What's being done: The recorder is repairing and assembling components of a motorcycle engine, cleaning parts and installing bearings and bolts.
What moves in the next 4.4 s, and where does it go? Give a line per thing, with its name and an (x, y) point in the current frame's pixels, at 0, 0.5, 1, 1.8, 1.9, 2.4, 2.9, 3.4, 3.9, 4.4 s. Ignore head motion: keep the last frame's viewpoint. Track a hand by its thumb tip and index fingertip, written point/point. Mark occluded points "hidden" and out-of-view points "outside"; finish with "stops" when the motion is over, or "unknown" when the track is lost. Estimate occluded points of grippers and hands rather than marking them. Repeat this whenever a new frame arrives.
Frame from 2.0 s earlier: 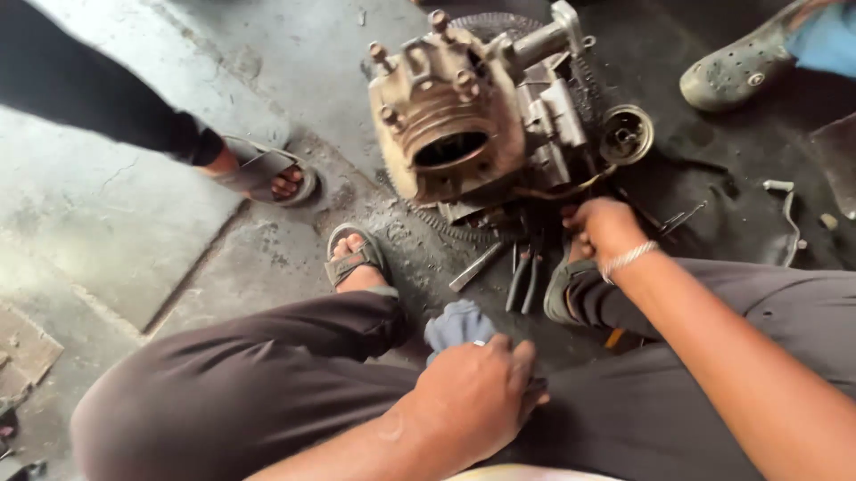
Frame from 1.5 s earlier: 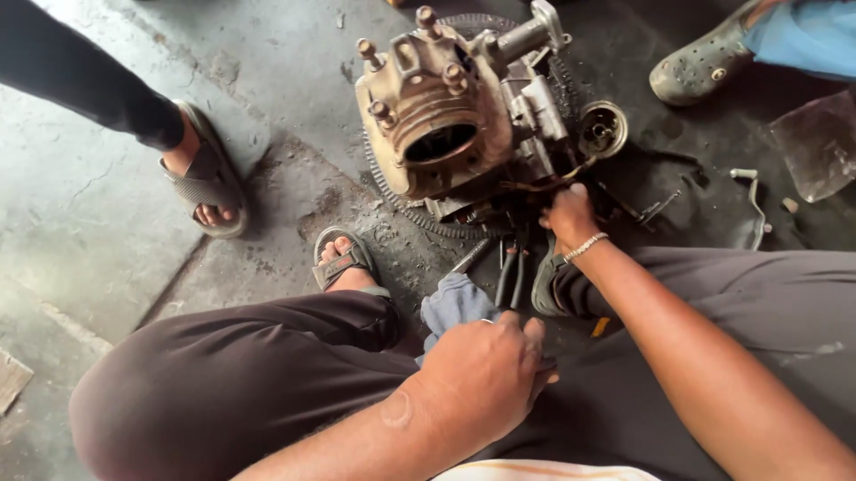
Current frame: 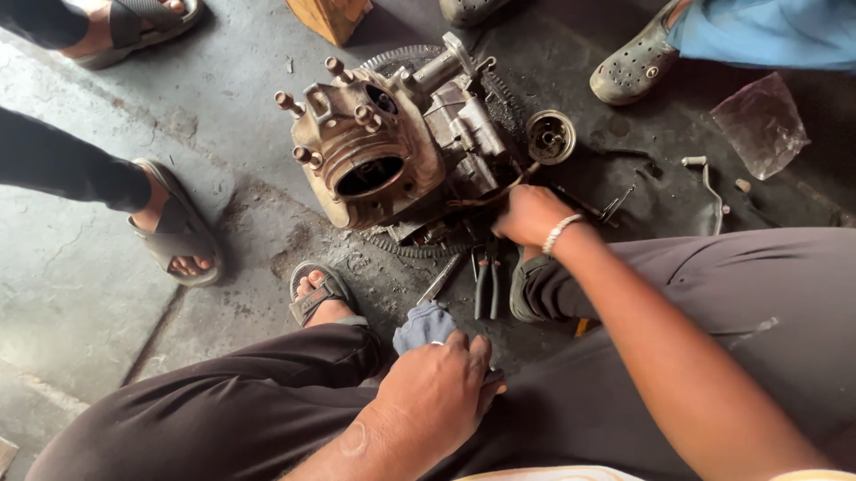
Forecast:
steel ball bearing: hidden (519, 140) (553, 84) (572, 70) (573, 72) (575, 77) (465, 192) (431, 259) (402, 318) (452, 267)
blue-grey cleaning rag: (424, 327) (421, 337) (411, 327) (411, 331) (411, 332) (409, 330) (463, 334) (381, 277) hidden hidden
left hand: (499, 387)/(470, 359) (490, 377)/(467, 349) (483, 368)/(460, 339) (481, 368)/(459, 344) (481, 368)/(459, 345) (473, 360)/(457, 345) (466, 329)/(463, 266) (361, 271)/(376, 259) (430, 294)/(433, 277) (438, 298)/(443, 281)
right hand: (500, 223)/(512, 218) (512, 183)/(512, 104) (544, 132)/(547, 52) (564, 102)/(564, 99) (560, 103)/(567, 101) (562, 107)/(567, 95) (460, 209)/(464, 185) (386, 344)/(371, 338) (395, 336)/(388, 321) (418, 335)/(402, 332)

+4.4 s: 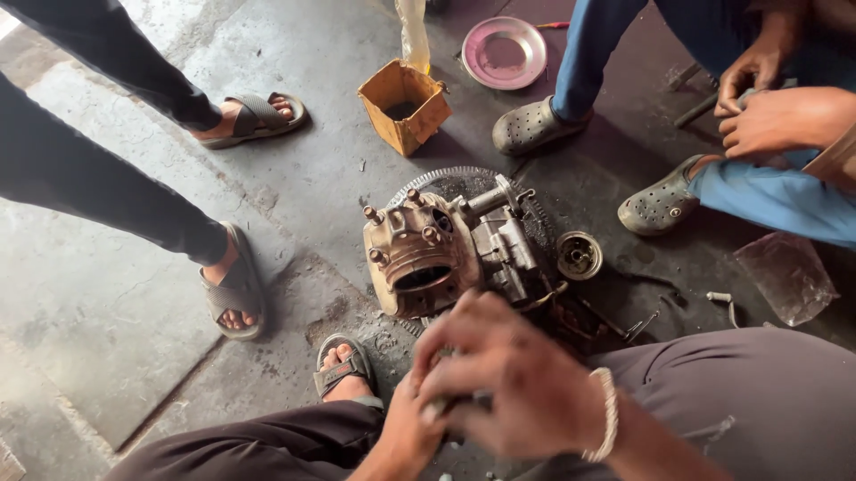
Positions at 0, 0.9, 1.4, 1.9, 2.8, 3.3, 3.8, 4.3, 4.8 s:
steel ball bearing: (483, 367) (597, 288) (566, 255) (531, 271) (472, 350) (469, 353) (443, 328) (466, 329) (477, 331)
blue-grey cleaning rag: hidden (473, 384) (477, 388) (476, 385) (471, 417) (482, 402) (493, 388) stops
left hand: (457, 381)/(464, 365) (465, 380)/(466, 383) (469, 379)/(468, 387) (467, 378)/(467, 384) (464, 373)/(471, 362) (475, 377)/(477, 368) (478, 381)/(485, 378) (484, 382)/(487, 382) (485, 382)/(486, 386)
right hand: (443, 420)/(430, 415) (624, 305)/(611, 263) (596, 289)/(591, 235) (539, 288)/(529, 245) (498, 357)/(454, 334) (499, 339)/(457, 320) (489, 365)/(462, 295) (478, 363)/(470, 282) (482, 364)/(482, 272)

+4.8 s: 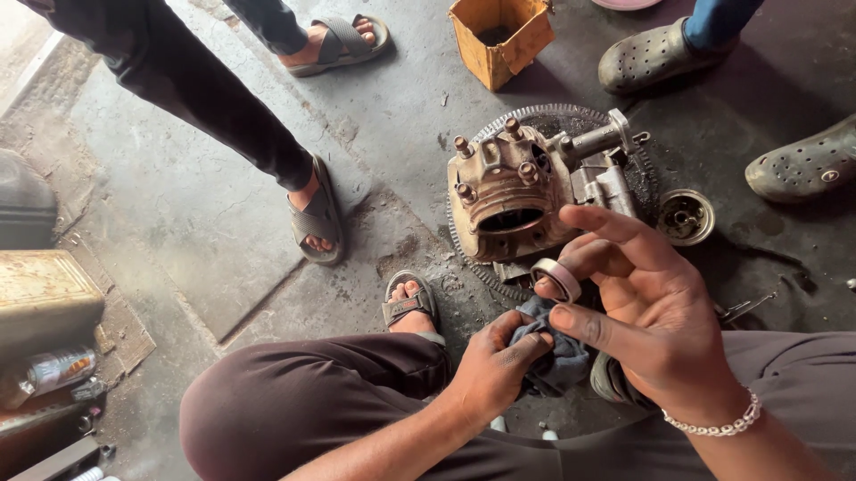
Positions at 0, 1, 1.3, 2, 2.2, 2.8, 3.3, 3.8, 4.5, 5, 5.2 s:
steel ball bearing: (555, 281) (585, 304) (567, 276) (556, 258) (572, 281) (675, 310) (711, 328) (774, 328) (764, 130) (725, 142) (714, 146)
right hand: (557, 317)/(568, 215) (629, 280)/(573, 222) (574, 317)/(580, 215) (569, 314)/(575, 208) (574, 317)/(580, 208) (750, 271)/(629, 213) (780, 248)/(670, 254) (820, 238)/(767, 286) (798, 136)/(777, 112) (702, 237)/(701, 231) (723, 204)/(718, 195)

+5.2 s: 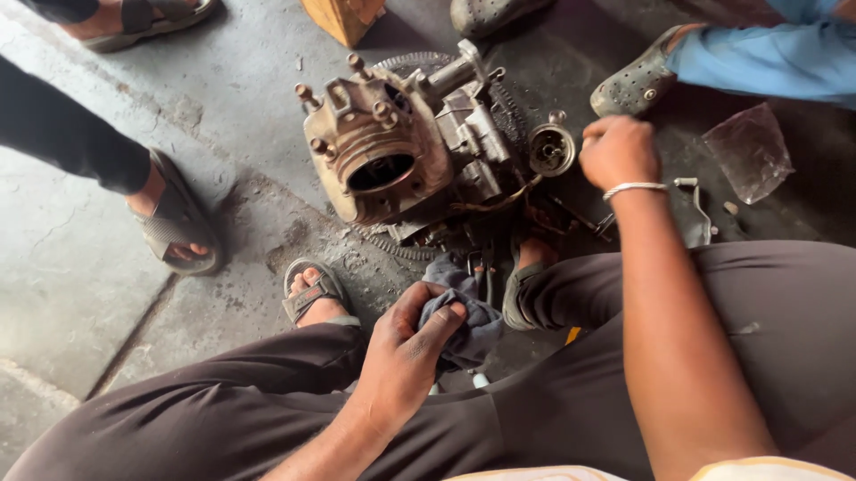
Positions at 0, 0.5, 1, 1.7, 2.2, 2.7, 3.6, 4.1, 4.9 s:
steel ball bearing: (573, 87) (558, 99) (558, 99) (568, 70) hidden hidden hidden hidden hidden
blue-grey cleaning rag: (460, 318) (466, 329) (445, 280) (450, 256) (439, 271) (406, 388) (484, 261) (472, 283) (439, 340)
left hand: (457, 307)/(454, 315) (459, 314)/(463, 315) (450, 339)/(472, 335) (459, 297)/(467, 295) (466, 302)/(471, 300) (441, 327)/(461, 321) (355, 240)/(344, 221) (342, 179)/(329, 190) (385, 272)/(380, 237)
right hand: (592, 142)/(587, 134) (590, 124)/(580, 125) (746, 140)/(732, 134) (579, 75)/(576, 73) (607, 114)/(610, 117) unknown

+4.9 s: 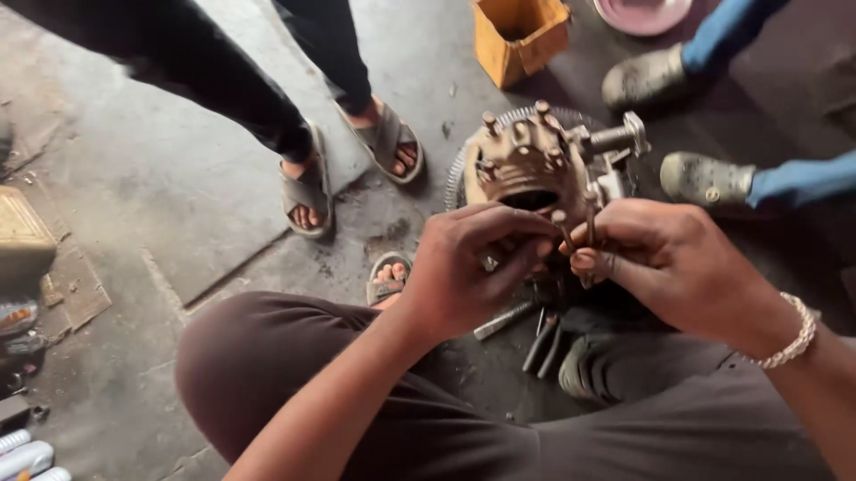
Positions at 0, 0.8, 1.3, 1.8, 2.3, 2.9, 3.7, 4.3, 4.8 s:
long steel bolt: (590, 230) (598, 201) (589, 202) (571, 202) (558, 199) hidden hidden hidden hidden
silver ring spanner: hidden hidden hidden hidden hidden hidden (409, 105) (685, 75) (611, 221)
left hand: (544, 246)/(553, 217) (506, 222)/(503, 204) (500, 226)/(500, 214) (491, 229)/(507, 182) (499, 233)/(497, 218) (493, 243)/(490, 231) (495, 171)/(484, 162) (488, 163)/(509, 133) (612, 225)/(618, 220)
right hand: (582, 263)/(570, 250) (586, 216)/(618, 152) (581, 209)/(611, 159) (558, 204)/(579, 189) (549, 207)/(572, 191) (558, 240)/(566, 226) (498, 177)/(491, 47) outside (600, 133)/(585, 137)

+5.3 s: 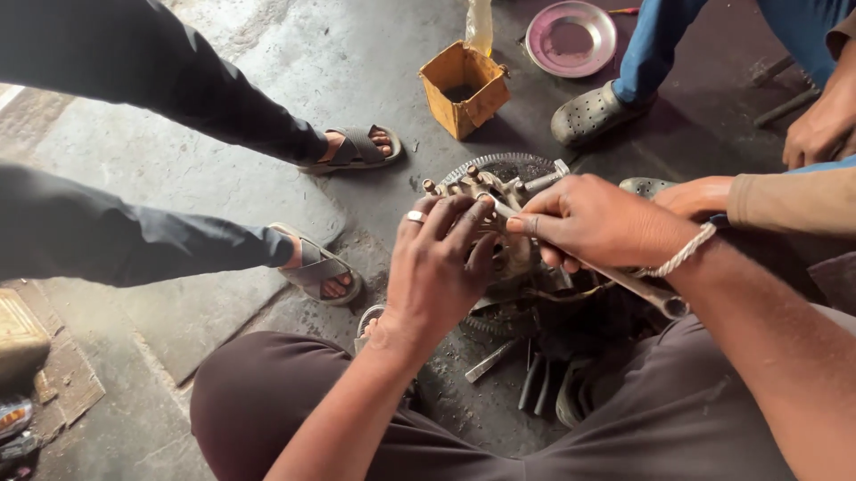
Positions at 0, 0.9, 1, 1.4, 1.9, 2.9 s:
silver ring spanner: (583, 255) (482, 185) (483, 190) (500, 175) (547, 127) (573, 141)
left hand: (485, 237)/(484, 198) (485, 226)/(480, 218) (486, 228)/(483, 219) (479, 240)/(474, 207) (476, 230)/(484, 204) (500, 229)/(478, 199)
right hand: (507, 226)/(521, 250) (510, 160)/(489, 168) (484, 163)/(471, 170) (496, 184)/(505, 161) (543, 154)/(525, 134) (549, 144)/(534, 162)

